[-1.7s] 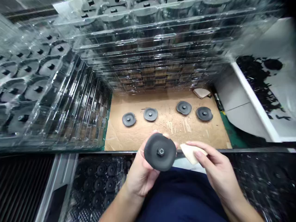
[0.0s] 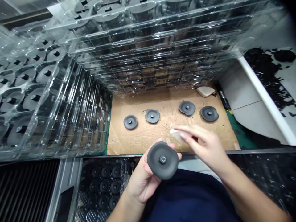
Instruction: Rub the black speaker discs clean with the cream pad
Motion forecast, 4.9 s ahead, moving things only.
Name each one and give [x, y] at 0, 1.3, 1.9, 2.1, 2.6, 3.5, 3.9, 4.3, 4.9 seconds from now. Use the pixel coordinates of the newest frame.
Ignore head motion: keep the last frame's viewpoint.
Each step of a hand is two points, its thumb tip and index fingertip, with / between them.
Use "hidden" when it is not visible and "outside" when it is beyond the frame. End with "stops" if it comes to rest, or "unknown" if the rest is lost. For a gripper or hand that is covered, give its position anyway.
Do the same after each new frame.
black speaker disc: [163, 160] [173, 175] [171, 161] [166, 158] [162, 152] [166, 171] [170, 175] [163, 183] [161, 166]
cream triangular pad: [178, 134] [191, 158] [183, 155] [185, 143] [162, 172] [188, 157] [213, 163] [203, 156] [192, 148]
left hand: [159, 165]/[162, 143] [165, 184]/[171, 153] [171, 171]/[164, 141] [164, 166]/[159, 137] [167, 157]/[160, 133] [154, 176]/[165, 149] [161, 183]/[171, 151] [162, 176]/[166, 154] [155, 175]/[161, 145]
right hand: [180, 137]/[171, 132] [195, 156]/[186, 148] [190, 154]/[179, 150] [184, 142]/[178, 137] [171, 172]/[156, 164] [190, 153]/[181, 147] [209, 167]/[197, 153] [172, 176]/[150, 179] [187, 152]/[178, 140]

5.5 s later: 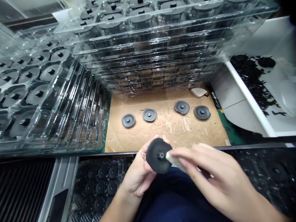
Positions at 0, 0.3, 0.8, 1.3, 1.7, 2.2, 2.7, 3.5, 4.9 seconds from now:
black speaker disc: [160, 155] [164, 166] [162, 165] [158, 160] [172, 162] [174, 181] [176, 186] outside hidden
cream triangular pad: [176, 161] [159, 149] [171, 135] [173, 132] stops
left hand: [161, 167]/[158, 137] [168, 164]/[173, 151] [148, 161]/[169, 148] [142, 149]/[167, 142] [180, 176]/[154, 142] [186, 208]/[161, 138] outside/[164, 142] unknown
right hand: [181, 162]/[167, 157] [170, 155]/[151, 157] [173, 131]/[169, 130] [187, 143]/[179, 139] [192, 153]/[189, 148] [186, 191]/[180, 181] [186, 196]/[186, 190] outside outside

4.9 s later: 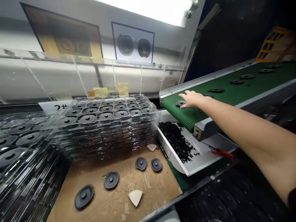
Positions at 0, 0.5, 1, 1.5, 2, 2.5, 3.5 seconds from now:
cream triangular pad: [136, 197] [136, 197] [136, 197] [111, 185] [120, 192] hidden hidden
black speaker disc: [181, 103] [169, 150] [135, 207] [110, 193] [111, 194] [118, 195] [117, 191]
right hand: [180, 103]/[180, 99] [169, 149]/[161, 135] [143, 198]/[140, 187] [120, 191]/[113, 183] [122, 195]/[114, 196] [116, 179]/[107, 191] [135, 206]/[132, 204]

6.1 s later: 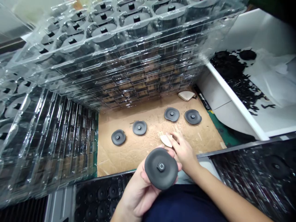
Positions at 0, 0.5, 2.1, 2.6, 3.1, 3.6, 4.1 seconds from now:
cream triangular pad: [166, 141] hidden hidden [157, 168] [142, 161] [166, 149] [136, 188]
black speaker disc: [161, 168] [160, 174] [155, 181] [154, 179] [153, 177] [146, 169] [142, 174]
left hand: [149, 171]/[160, 154] [152, 189]/[158, 151] [149, 180]/[166, 162] unknown
right hand: [168, 145]/[165, 136] [171, 149]/[164, 147] [170, 153]/[161, 153] [165, 179]/[146, 181] [159, 163]/[141, 167] [165, 150]/[156, 143] [148, 187]/[133, 189]

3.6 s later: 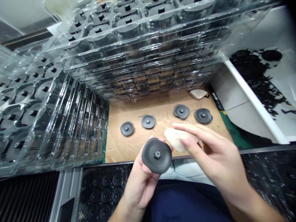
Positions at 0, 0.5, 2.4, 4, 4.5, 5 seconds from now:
cream triangular pad: [178, 139] [149, 169] [160, 146] hidden [168, 133] [168, 134]
black speaker disc: [157, 155] [153, 159] [160, 165] [166, 165] [157, 150] [162, 155]
left hand: [151, 163]/[154, 139] [158, 159]/[157, 140] [152, 172]/[163, 148] [165, 155]/[174, 146] [137, 143]/[169, 145] [171, 170]/[138, 136]
right hand: [177, 140]/[168, 132] [161, 168]/[147, 169] [172, 148]/[158, 150] [168, 150]/[151, 160] [177, 136]/[170, 132] [182, 154]/[175, 140]

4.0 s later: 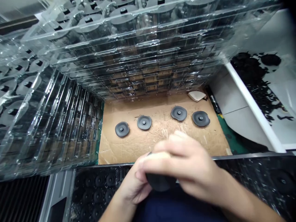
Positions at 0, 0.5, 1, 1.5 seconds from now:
black speaker disc: [160, 175] [152, 157] [157, 162] [148, 193]
left hand: [160, 165]/[170, 153] [130, 150]/[165, 152] [165, 178]/[132, 142] [158, 209]/[131, 156]
right hand: [163, 161]/[144, 171] [174, 140]/[166, 136] [178, 159]/[172, 145] [163, 198]/[156, 187]

